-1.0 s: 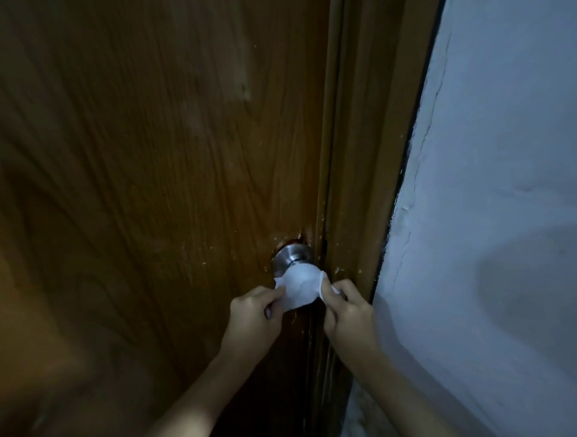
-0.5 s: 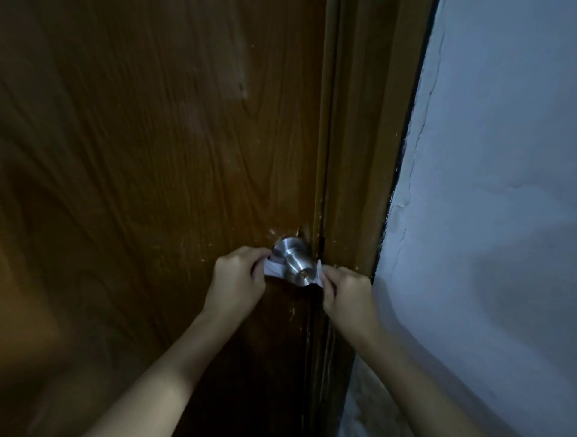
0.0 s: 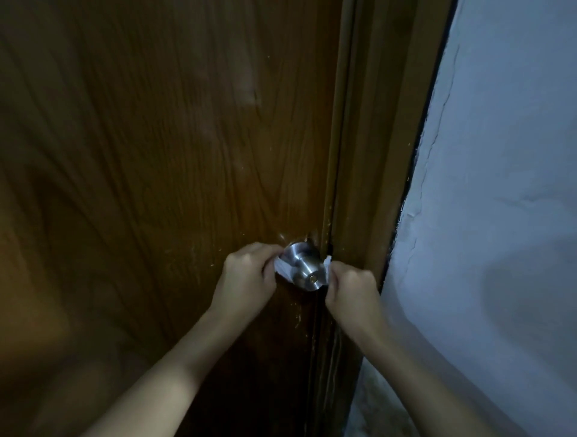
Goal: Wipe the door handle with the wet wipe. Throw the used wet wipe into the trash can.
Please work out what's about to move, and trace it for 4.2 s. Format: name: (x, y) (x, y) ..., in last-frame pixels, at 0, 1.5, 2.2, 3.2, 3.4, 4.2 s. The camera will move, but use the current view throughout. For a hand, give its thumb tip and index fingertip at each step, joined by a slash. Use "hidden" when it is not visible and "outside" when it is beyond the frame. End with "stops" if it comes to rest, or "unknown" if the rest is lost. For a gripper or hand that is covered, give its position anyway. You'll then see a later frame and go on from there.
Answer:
white wet wipe: (290, 274) (302, 318) (310, 259) (330, 322) (361, 374) hidden
left hand: (274, 257)/(284, 243) (308, 331)/(313, 311) (265, 308)/(280, 291) (329, 308)/(337, 297) (371, 379)/(371, 348) unknown
right hand: (327, 267)/(323, 270) (306, 315)/(303, 308) (319, 287)/(306, 259) (331, 310)/(327, 312) (371, 351)/(372, 339) unknown

